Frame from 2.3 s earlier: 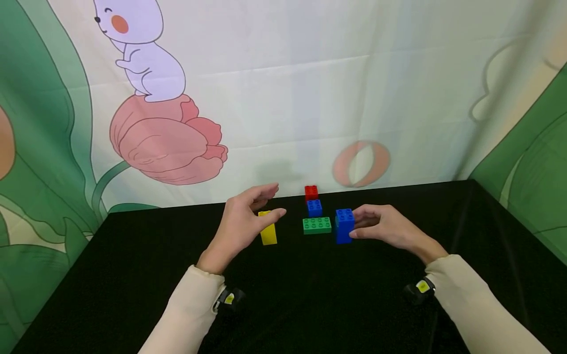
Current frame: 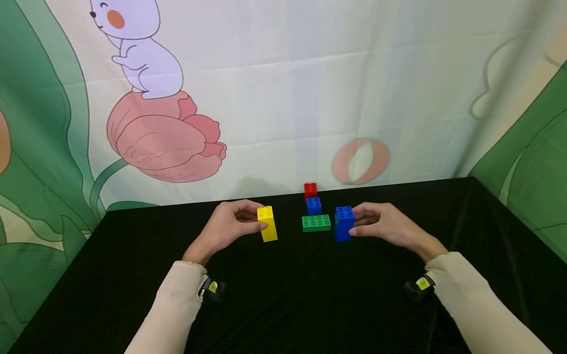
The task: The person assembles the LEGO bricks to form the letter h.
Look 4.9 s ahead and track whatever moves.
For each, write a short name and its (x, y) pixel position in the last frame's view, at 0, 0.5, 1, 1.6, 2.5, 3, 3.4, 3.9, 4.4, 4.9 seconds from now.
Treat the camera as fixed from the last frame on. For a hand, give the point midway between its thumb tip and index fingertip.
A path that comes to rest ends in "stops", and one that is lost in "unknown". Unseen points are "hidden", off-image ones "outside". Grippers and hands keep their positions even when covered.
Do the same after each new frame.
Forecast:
tall yellow brick: (268, 223) (276, 223) (296, 222) (315, 222) (324, 225) stops
left hand: (266, 216) (274, 214) (294, 213) (310, 213) (319, 215) (319, 216) (319, 216) (312, 207) (304, 209) (302, 212)

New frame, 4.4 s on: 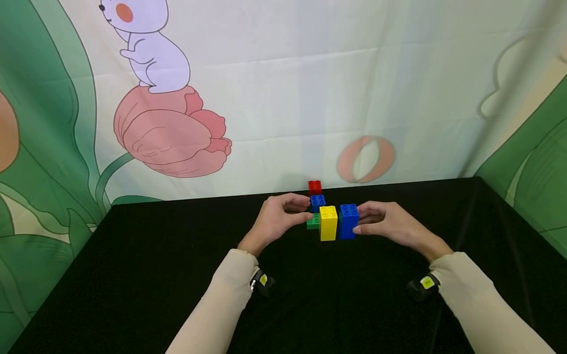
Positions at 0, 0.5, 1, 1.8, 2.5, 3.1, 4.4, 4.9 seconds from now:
flat green brick: (314, 222) (314, 222) (314, 222) (316, 221) (315, 218) (317, 206) (335, 202) (340, 202)
left hand: (309, 206) (306, 210) (308, 213) (309, 216) (308, 212) (306, 204) (318, 199) (321, 201)

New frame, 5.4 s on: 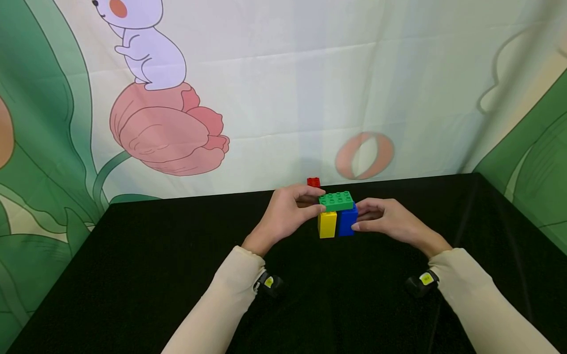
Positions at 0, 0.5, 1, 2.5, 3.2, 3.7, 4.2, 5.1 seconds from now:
right hand: (348, 215) (348, 214) (348, 215) (348, 215) (350, 215) (352, 208) (349, 196) (346, 196)

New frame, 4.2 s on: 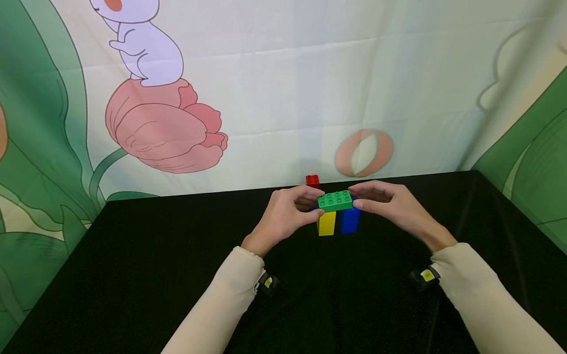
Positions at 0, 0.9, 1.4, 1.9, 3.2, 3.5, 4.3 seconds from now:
left hand: (320, 202) (321, 202) (321, 201) (321, 202) (321, 203) (320, 202) (307, 200)

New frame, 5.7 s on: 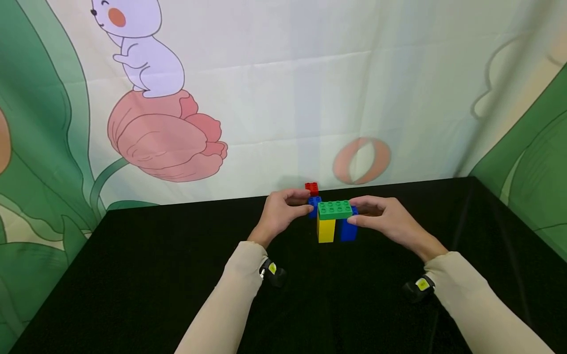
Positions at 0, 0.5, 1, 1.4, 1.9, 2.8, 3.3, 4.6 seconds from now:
small blue square brick: (315, 205) (315, 204) (315, 204) (315, 204) (312, 199) (316, 189) (323, 193) (327, 199)
left hand: (309, 199) (308, 199) (310, 200) (309, 200) (305, 193) (308, 183) (314, 187) (319, 193)

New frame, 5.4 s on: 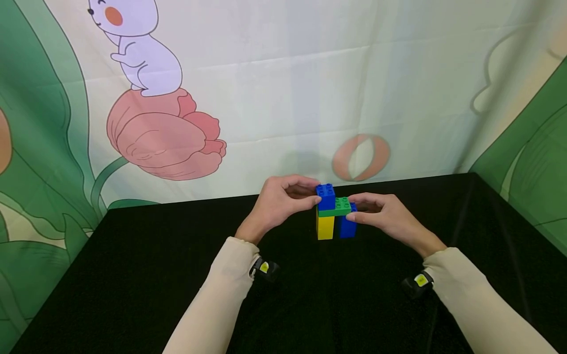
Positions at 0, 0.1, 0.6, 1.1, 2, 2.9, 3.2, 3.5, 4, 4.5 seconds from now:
left hand: (317, 191) (317, 191) (317, 192) (318, 192) (318, 193) (318, 192) (313, 187) (306, 184) stops

